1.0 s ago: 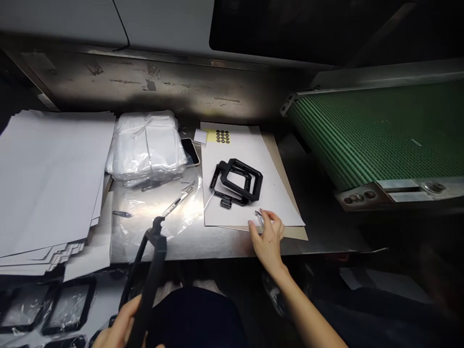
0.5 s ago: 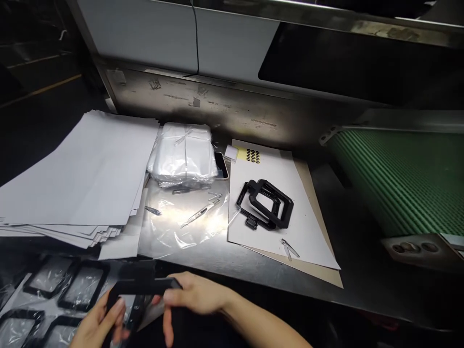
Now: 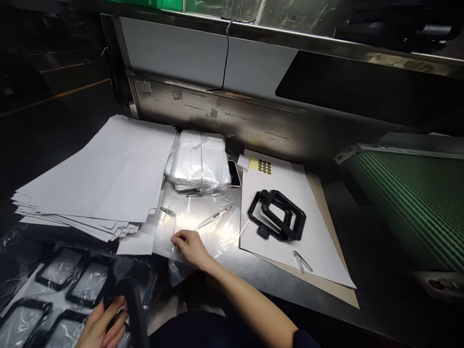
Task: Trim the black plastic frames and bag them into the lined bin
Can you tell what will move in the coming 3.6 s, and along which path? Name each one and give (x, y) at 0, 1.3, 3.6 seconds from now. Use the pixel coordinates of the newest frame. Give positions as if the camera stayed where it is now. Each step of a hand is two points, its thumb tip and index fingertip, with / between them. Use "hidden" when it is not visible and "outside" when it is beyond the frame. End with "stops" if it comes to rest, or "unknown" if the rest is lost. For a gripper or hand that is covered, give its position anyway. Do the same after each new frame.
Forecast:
black plastic frame: (125, 311) outside outside
clear plastic bag: (199, 235) (147, 336) outside
left hand: (126, 295)/(122, 309) (131, 328)/(134, 309) unknown
right hand: (172, 238)/(171, 242) (169, 297)/(166, 284) outside

